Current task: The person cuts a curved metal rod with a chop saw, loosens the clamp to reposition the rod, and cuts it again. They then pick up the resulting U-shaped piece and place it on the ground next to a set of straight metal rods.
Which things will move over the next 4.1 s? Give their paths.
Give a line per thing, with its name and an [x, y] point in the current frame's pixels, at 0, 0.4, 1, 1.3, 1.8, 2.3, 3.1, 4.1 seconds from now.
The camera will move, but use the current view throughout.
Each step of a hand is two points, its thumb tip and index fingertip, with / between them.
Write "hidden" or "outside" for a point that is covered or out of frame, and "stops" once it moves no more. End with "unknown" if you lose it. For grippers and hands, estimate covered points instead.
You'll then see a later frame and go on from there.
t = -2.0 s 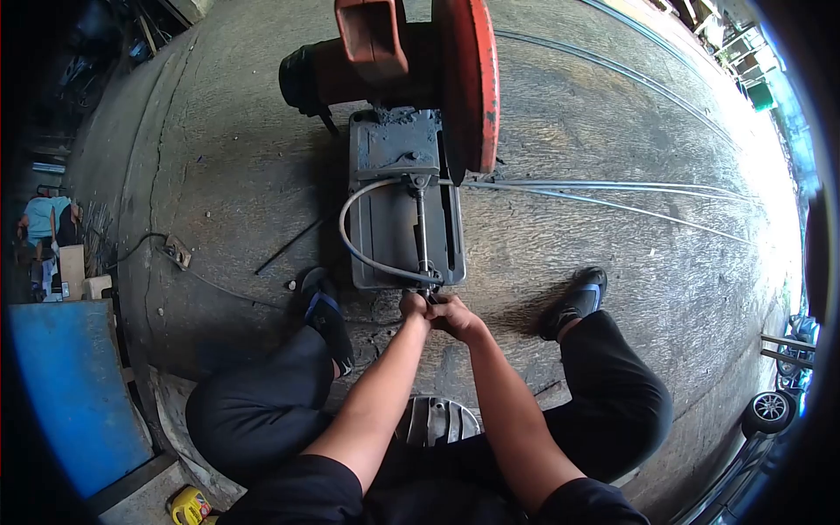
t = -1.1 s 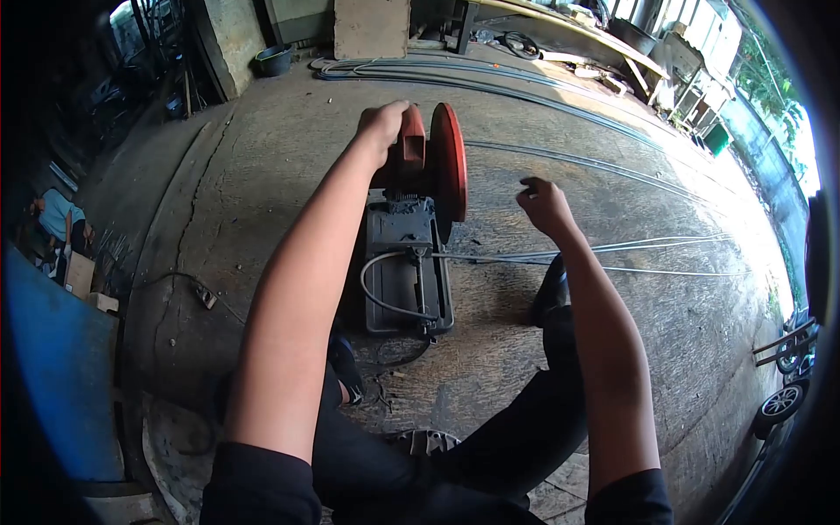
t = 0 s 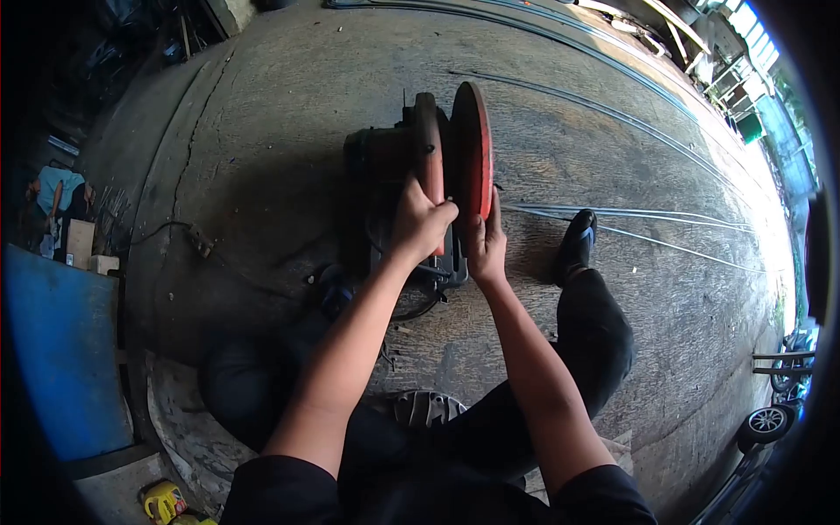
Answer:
red chop saw: [436, 160] [433, 163] [432, 164] [432, 165] [439, 140] [441, 135] [439, 133] [424, 122]
left hand: [449, 204]/[431, 180] [446, 216]/[430, 181] [448, 217]/[438, 198] [448, 217]/[434, 194] [456, 147]/[451, 155] [458, 112]/[456, 120] [458, 91]/[454, 99] [457, 83]/[445, 82]
right hand: [481, 215]/[500, 188] [476, 225]/[493, 200] [476, 226]/[493, 202] [475, 230]/[494, 205] [464, 305]/[451, 310] [436, 286]/[435, 287] [438, 293]/[433, 290] [516, 204]/[513, 205]

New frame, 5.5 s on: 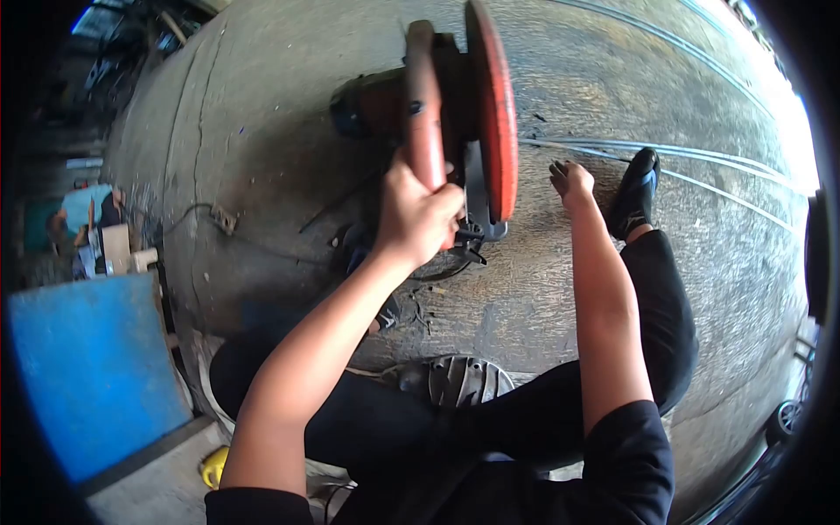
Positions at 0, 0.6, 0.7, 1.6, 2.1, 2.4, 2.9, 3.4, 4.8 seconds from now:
red chop saw: [440, 118] [436, 127] [435, 117] [424, 94] [427, 89] [425, 90] [426, 89] [428, 91] [438, 141]
long metal rod with curved end: [538, 142] [538, 142] [538, 142] [559, 137] [558, 133] [564, 136] [565, 132] [563, 129] [553, 148]
left hand: [449, 193]/[441, 161] [455, 196]/[438, 158] [453, 196]/[436, 156] [448, 180]/[426, 129] [447, 189]/[429, 135] [447, 189]/[429, 136] [445, 189]/[430, 136] [443, 183]/[425, 132] [457, 194]/[438, 176]
right hand: [567, 162]/[564, 160] [559, 173]/[557, 169] [554, 164]/[551, 164] [546, 140]/[544, 142] [550, 141]/[549, 142] [548, 144]/[547, 144] [551, 141]/[549, 141] [550, 139]/[548, 139] [491, 276]/[494, 265]

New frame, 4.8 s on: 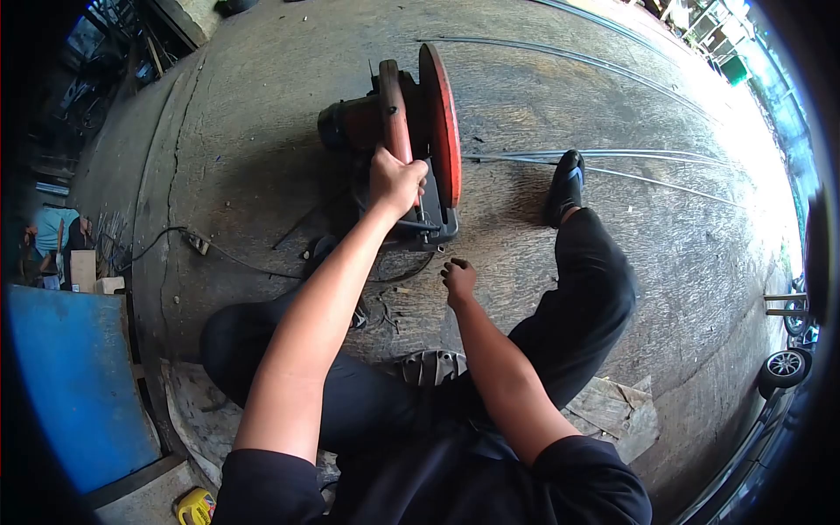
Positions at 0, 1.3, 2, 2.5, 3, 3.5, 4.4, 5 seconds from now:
red chop saw: [407, 129] [401, 103] [395, 82] [397, 91] [396, 93] [396, 91] [399, 93] [401, 87]
metal clamp screw handle: [438, 248] [438, 248] [438, 248] [424, 245] stops
left hand: [420, 162]/[406, 154] [419, 99]/[407, 112] [406, 52]/[399, 54] [406, 55]/[401, 59] stops
right hand: [448, 264]/[450, 257] [449, 120]/[460, 105] [492, 102]/[486, 101] [430, 245]/[421, 246] [432, 252]/[438, 252] [412, 249]/[428, 251] [421, 247]/[428, 253] [477, 138]/[488, 160]

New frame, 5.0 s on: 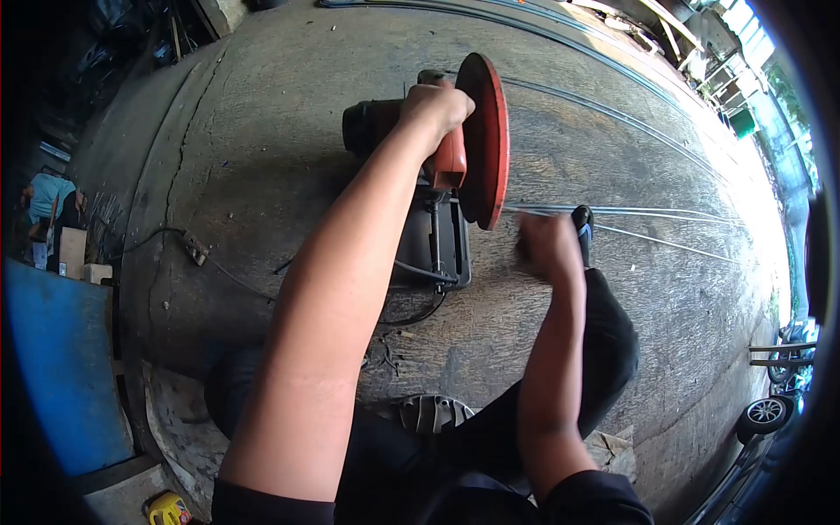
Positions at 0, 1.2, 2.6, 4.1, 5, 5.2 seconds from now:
red chop saw: [453, 142] [442, 153] [450, 170] stops
left hand: [461, 110]/[455, 112] [466, 174]/[443, 175] [461, 204]/[437, 201] stops
right hand: [521, 210]/[525, 232] [486, 173]/[503, 135] [486, 200]/[498, 165] stops

